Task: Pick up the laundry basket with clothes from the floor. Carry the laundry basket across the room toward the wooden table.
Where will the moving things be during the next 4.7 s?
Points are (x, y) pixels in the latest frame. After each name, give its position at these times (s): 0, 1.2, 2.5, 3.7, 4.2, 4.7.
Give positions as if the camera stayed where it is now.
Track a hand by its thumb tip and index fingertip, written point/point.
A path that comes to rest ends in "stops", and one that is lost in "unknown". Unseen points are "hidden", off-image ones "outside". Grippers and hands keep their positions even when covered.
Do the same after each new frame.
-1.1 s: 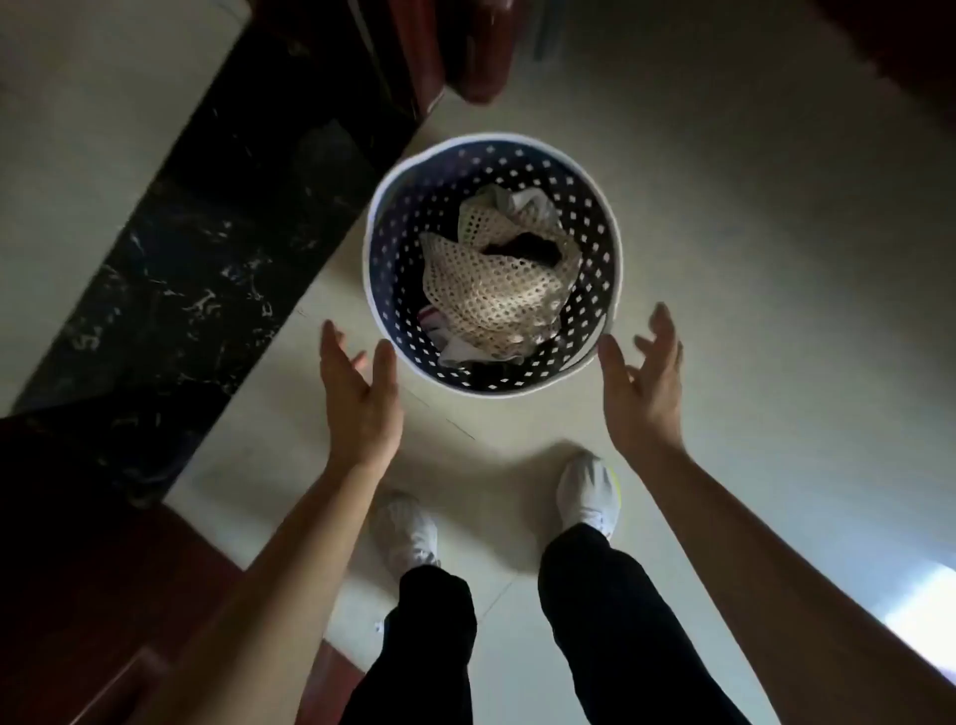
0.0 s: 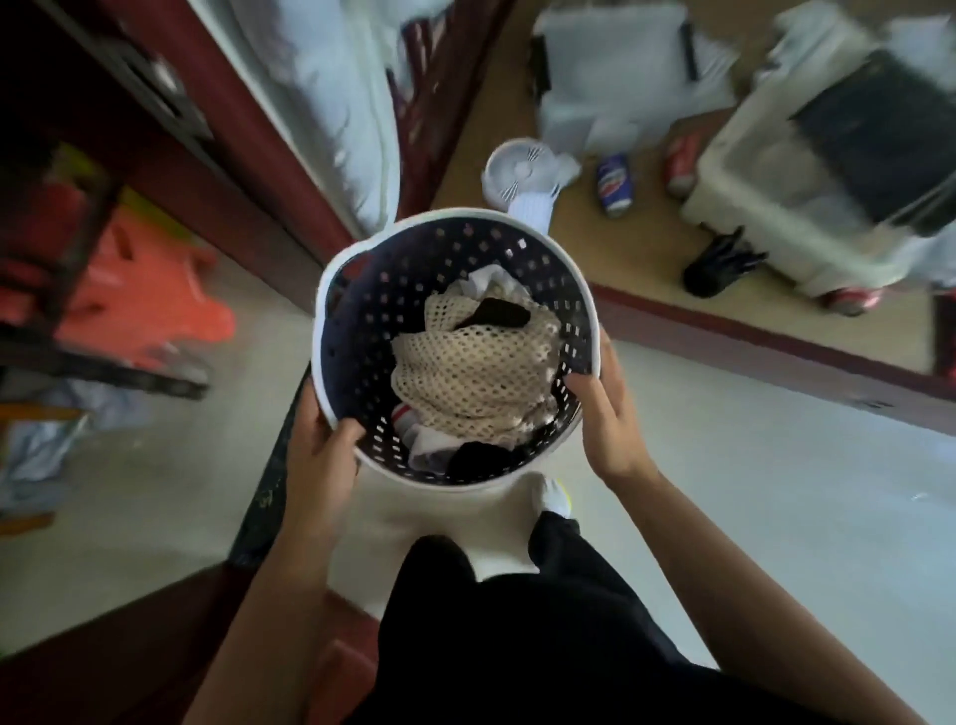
purple perforated laundry basket with clothes: (456, 350) outside hidden hidden hidden outside
left hand: (355, 429)/(344, 363) outside outside unknown
right hand: (570, 381)/(557, 325) outside unknown

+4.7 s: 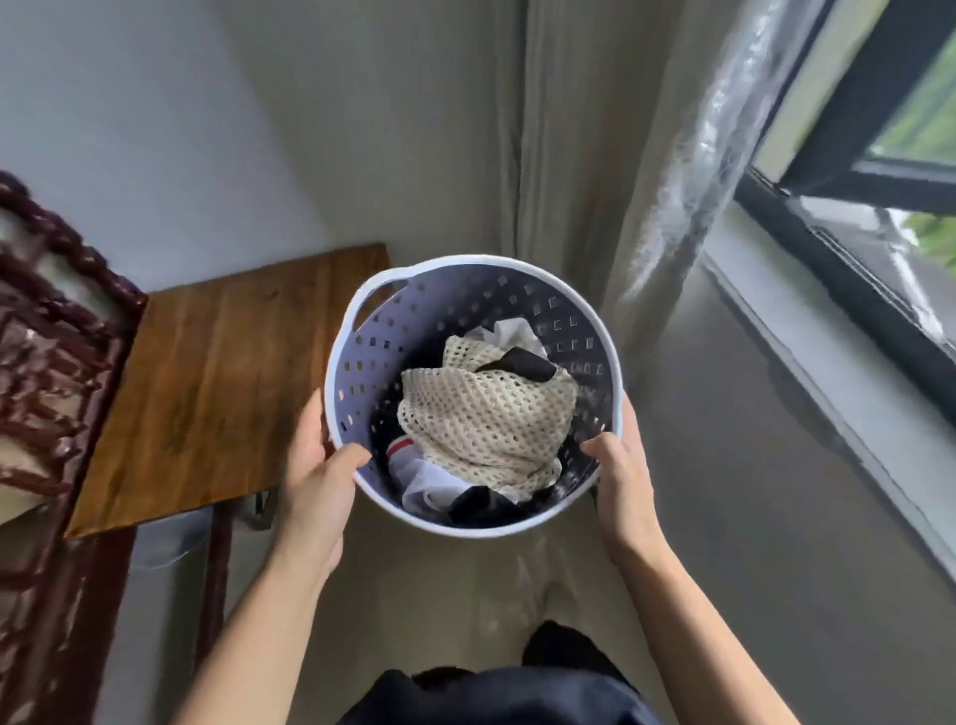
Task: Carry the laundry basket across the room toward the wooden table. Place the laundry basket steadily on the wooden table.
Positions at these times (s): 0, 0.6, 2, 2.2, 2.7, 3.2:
purple perforated laundry basket with clothes: (474, 395) (304, 317) (235, 222) (234, 223) (231, 223) (241, 230)
left hand: (359, 457)/(351, 382) (244, 379)/(229, 348) (214, 276)/(207, 274) (212, 260)/(209, 267) (205, 272)/(167, 250) (206, 272)/(170, 251)
right hand: (584, 446)/(578, 378) (376, 313)/(369, 288) (289, 219)/(294, 202) (287, 218)/(296, 204) (273, 235)/(287, 213) (296, 245)/(306, 243)

